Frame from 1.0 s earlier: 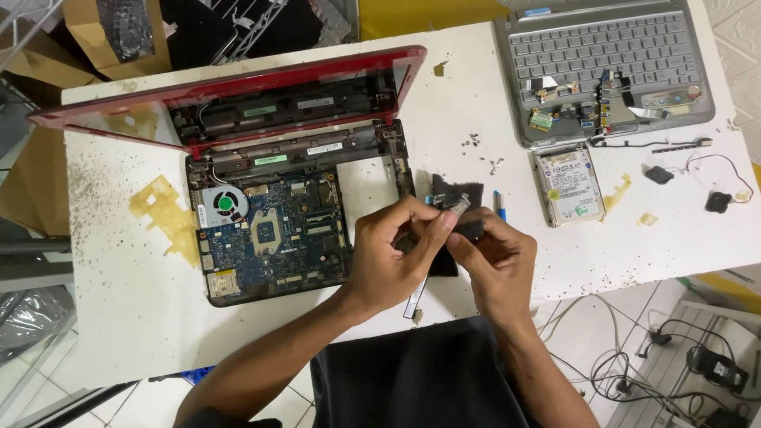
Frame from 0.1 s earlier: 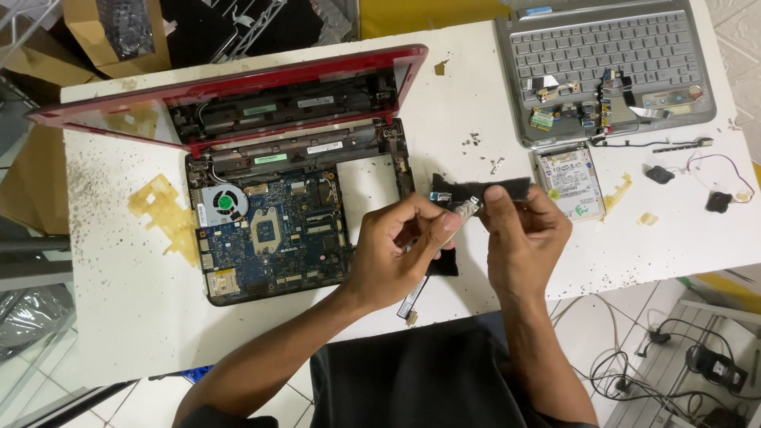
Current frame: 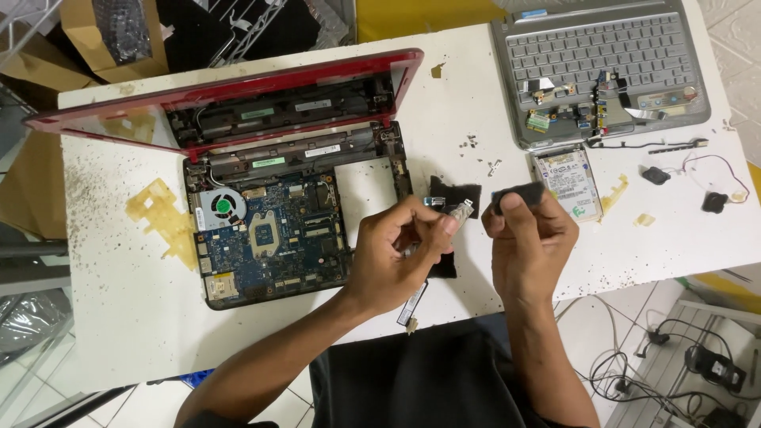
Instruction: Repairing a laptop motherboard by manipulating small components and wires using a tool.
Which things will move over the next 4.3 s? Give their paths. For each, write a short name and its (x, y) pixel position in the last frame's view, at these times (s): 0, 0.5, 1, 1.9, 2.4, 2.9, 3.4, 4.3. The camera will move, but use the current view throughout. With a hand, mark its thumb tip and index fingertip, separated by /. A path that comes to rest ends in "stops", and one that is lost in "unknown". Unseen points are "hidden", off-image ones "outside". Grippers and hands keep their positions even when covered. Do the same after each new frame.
cable with silver connector: (435, 237) (427, 243) (425, 245) (431, 246) (431, 244) (430, 246) stops
small black sandpaper piece: (517, 196) (489, 219) (490, 223) (500, 218) (500, 224) (497, 231) (502, 221) (544, 200)
left hand: (453, 225)/(451, 235) (457, 230)/(451, 234) (462, 239)/(456, 243) (464, 239)/(459, 242) (462, 238)/(456, 241) (465, 243)/(459, 243) (467, 240)/(462, 244) (467, 255)/(458, 261)
right hand: (504, 197)/(498, 208) (467, 229)/(470, 243) (467, 232)/(470, 245) (477, 229)/(480, 243) (485, 237)/(486, 232) (473, 239)/(482, 233) (484, 237)/(515, 220) (532, 208)/(569, 200)

